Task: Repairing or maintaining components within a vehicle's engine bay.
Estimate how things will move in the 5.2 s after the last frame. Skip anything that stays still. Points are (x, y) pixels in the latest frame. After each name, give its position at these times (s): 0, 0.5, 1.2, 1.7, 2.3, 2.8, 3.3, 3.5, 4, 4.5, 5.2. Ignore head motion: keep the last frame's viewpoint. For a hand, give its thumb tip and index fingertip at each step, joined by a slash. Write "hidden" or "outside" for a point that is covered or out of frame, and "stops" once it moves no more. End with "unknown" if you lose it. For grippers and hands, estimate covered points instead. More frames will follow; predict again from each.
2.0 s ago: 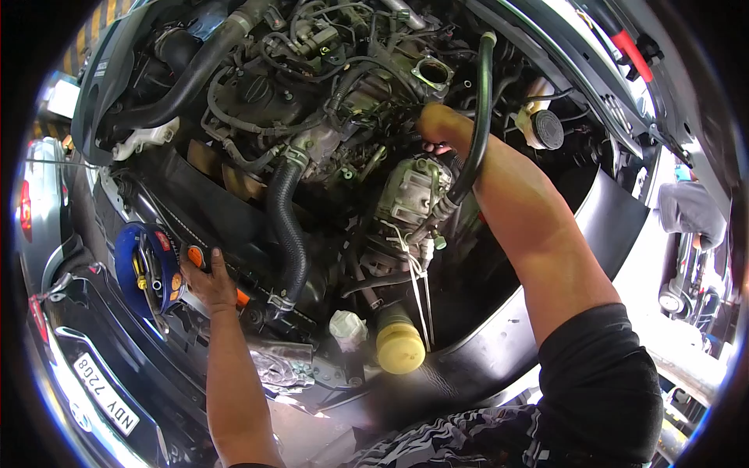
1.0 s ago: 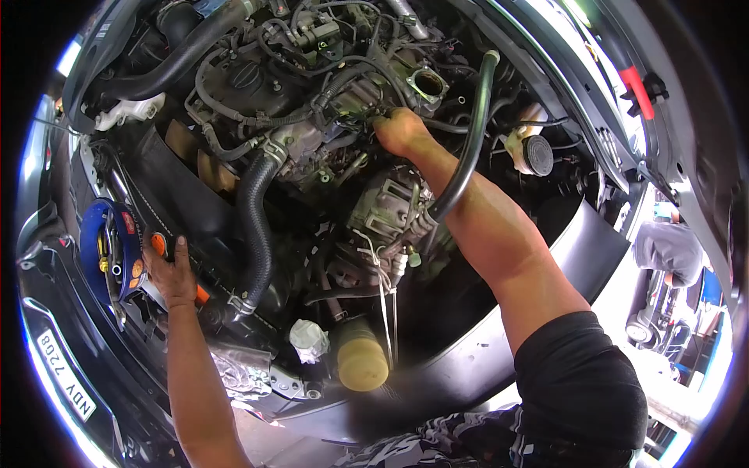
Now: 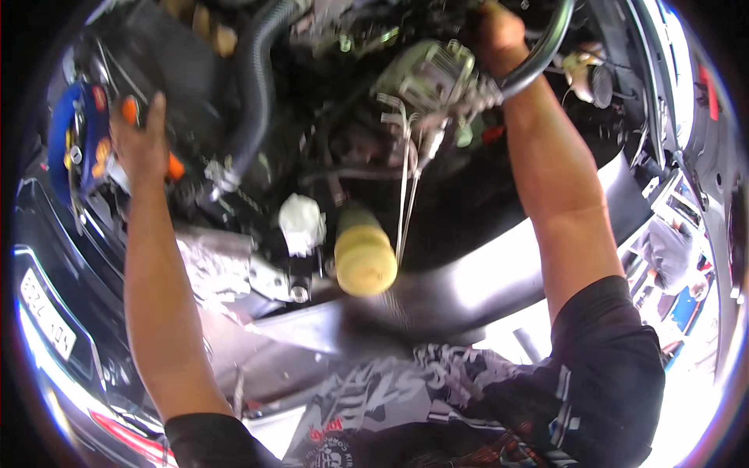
silver metal wrench: hidden hidden hidden hidden hidden (576, 343) (566, 97) hidden hidden hidden hidden
left hand: (162, 95)/(121, 99) (166, 80)/(122, 85) (160, 103)/(122, 103) (163, 76)/(125, 81) (136, 72)/(118, 69) (142, 83)/(115, 92) (160, 96)/(117, 105) (161, 106)/(120, 110) (160, 114)/(120, 119) (157, 117)/(118, 119) (142, 92)/(109, 96)
right hand: (473, 6)/(470, 5) (479, 40)/(472, 36) (466, 12)/(457, 12) (574, 146)/(558, 132) (560, 361)/(560, 342) (558, 364)/(561, 345) (574, 156)/(563, 125) (526, 66)/(513, 50) (458, 20)/(451, 13) outside/(435, 8) (407, 15)/(416, 6)

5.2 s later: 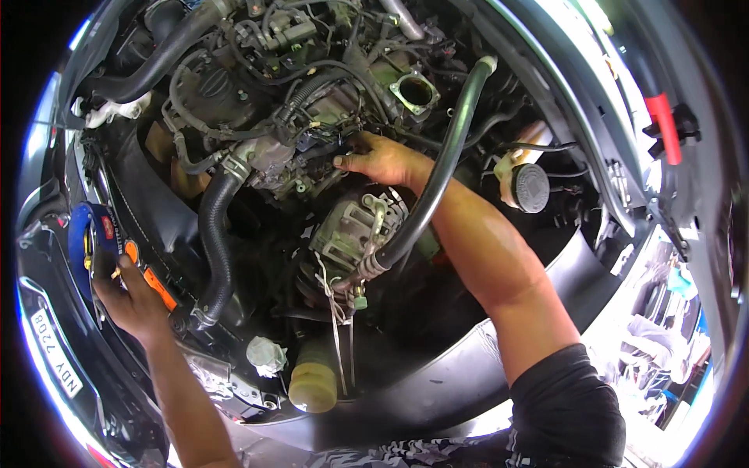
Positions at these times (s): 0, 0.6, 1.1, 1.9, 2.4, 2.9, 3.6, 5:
silver metal wrench: hidden hidden hidden hidden (352, 152) (363, 144) (357, 151) (369, 144)
left hand: (138, 250)/(115, 244) (349, 153)/(348, 151) (355, 153)/(352, 154) (387, 139)/(383, 142) (345, 165)/(339, 163) (360, 157)/(359, 166) (346, 169)/(347, 156) (363, 162)/(356, 164)
right hand: (336, 162)/(355, 140) (374, 171)/(381, 144) (378, 134)/(378, 127) (378, 144)/(380, 126) (374, 138)/(376, 122) (381, 138)/(377, 129) (380, 138)/(377, 131) (396, 128)/(386, 120)

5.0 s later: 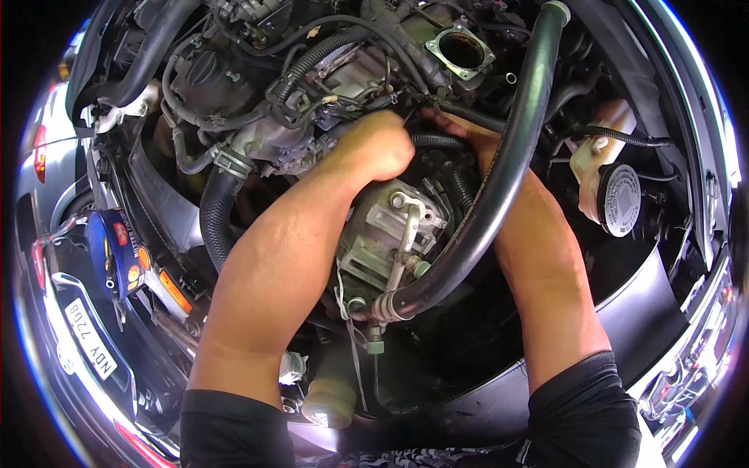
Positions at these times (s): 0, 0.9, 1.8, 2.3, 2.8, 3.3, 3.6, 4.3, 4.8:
silver metal wrench: (407, 118) (400, 118) hidden hidden hidden (396, 127) (389, 136) (397, 121) (405, 116)
left hand: (399, 141)/(392, 144) (382, 143)/(385, 133) (400, 141)/(393, 137) (406, 132)/(400, 133) (390, 133)/(391, 132) (388, 144)/(393, 133) (374, 154)/(381, 136) (387, 142)/(387, 142) (399, 149)/(391, 148)
right hand: (441, 98)/(430, 89) (425, 105)/(420, 103) (423, 112)/(422, 103) (422, 110)/(428, 102) (425, 112)/(420, 99) (427, 104)/(421, 100) (425, 107)/(417, 97) (423, 109)/(420, 104) (424, 110)/(425, 104)

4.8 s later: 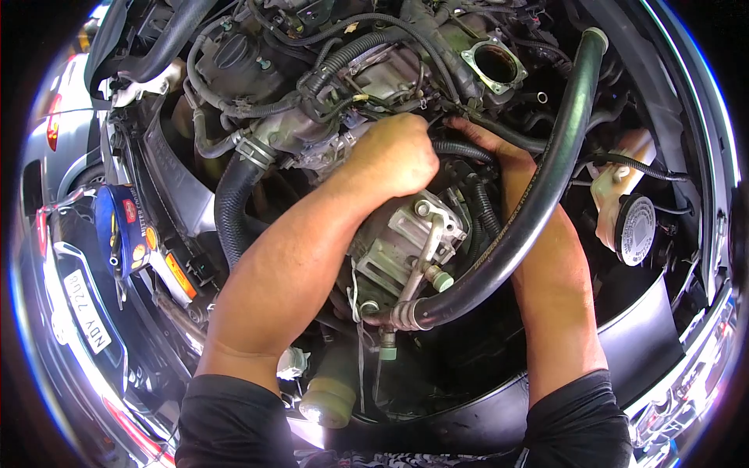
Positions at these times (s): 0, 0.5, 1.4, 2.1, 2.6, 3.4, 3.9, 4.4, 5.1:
silver metal wrench: (433, 123) hidden hidden hidden hidden hidden (423, 124) (428, 127) (416, 128)
left hand: (424, 155)/(416, 153) (454, 166)/(441, 160) (472, 186)/(449, 188) (469, 191)/(460, 191) (481, 177)/(476, 172) (429, 141)/(419, 138) (408, 139)/(404, 136) (407, 147)/(409, 139) (404, 135)/(403, 131)
right hand: (450, 119)/(450, 112) (450, 122)/(452, 107) (450, 120)/(444, 122) (453, 120)/(448, 116) (456, 122)/(452, 115) (455, 118)/(453, 104) (446, 119)/(444, 107) (447, 119)/(441, 117) (439, 123)/(435, 114)

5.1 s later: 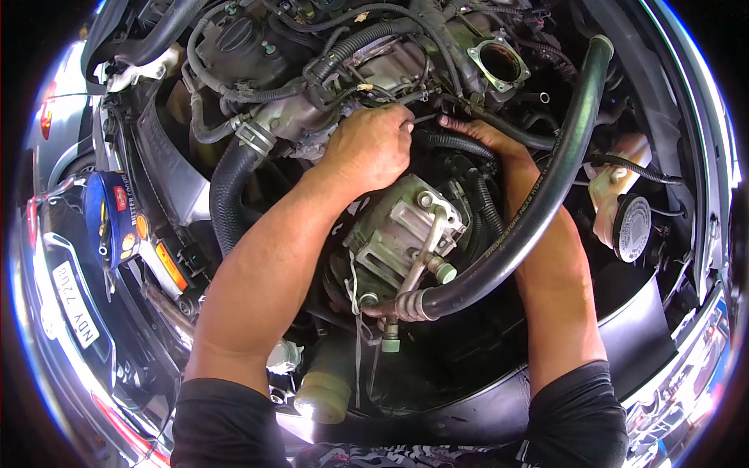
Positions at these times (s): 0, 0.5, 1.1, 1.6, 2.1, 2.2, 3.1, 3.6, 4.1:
silver metal wrench: (419, 121) (421, 110) (371, 154) (406, 132) (410, 129) (411, 128) (416, 125) (411, 127) (410, 128)
left hand: (407, 127)/(405, 123) (410, 104)/(403, 103) (348, 176)/(354, 165) (382, 151)/(387, 139) (432, 135)/(425, 134) (444, 131)/(439, 128) (391, 146)/(381, 147) (378, 157)/(378, 145) (394, 140)/(399, 153)
right hand: (440, 117)/(435, 109) (443, 118)/(434, 116) (448, 119)/(439, 115) (451, 117)/(442, 112) stops

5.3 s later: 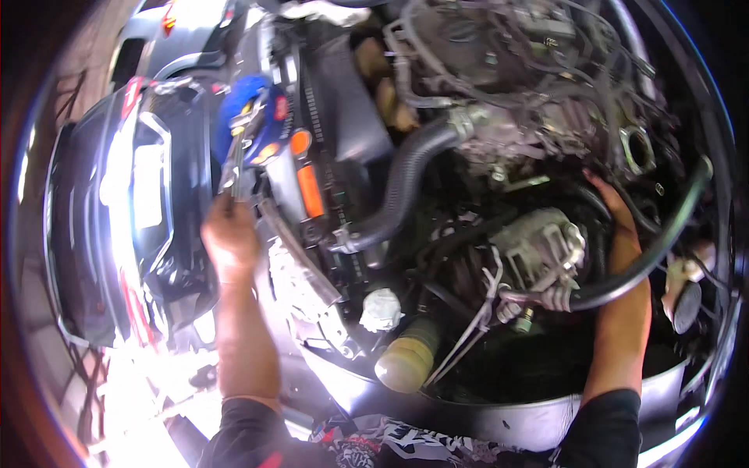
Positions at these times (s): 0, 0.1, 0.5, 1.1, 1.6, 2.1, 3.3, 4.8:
silver metal wrench: (233, 173) (231, 163) (240, 137) (233, 161) (233, 161) (233, 161) hidden hidden
left hand: (235, 198)/(233, 194) (217, 180)/(214, 173) (224, 155)/(219, 148) (309, 194)/(293, 174) (420, 208)/(382, 160) (420, 199)/(381, 148) (511, 193)/(513, 159) (606, 150)/(614, 132)
right hand: (595, 181)/(592, 169) (599, 188)/(596, 174) (599, 179)/(594, 166) (610, 226)/(619, 222) (596, 380)/(632, 350) (594, 387)/(631, 357) (617, 388)/(620, 374) (606, 392)/(633, 372)

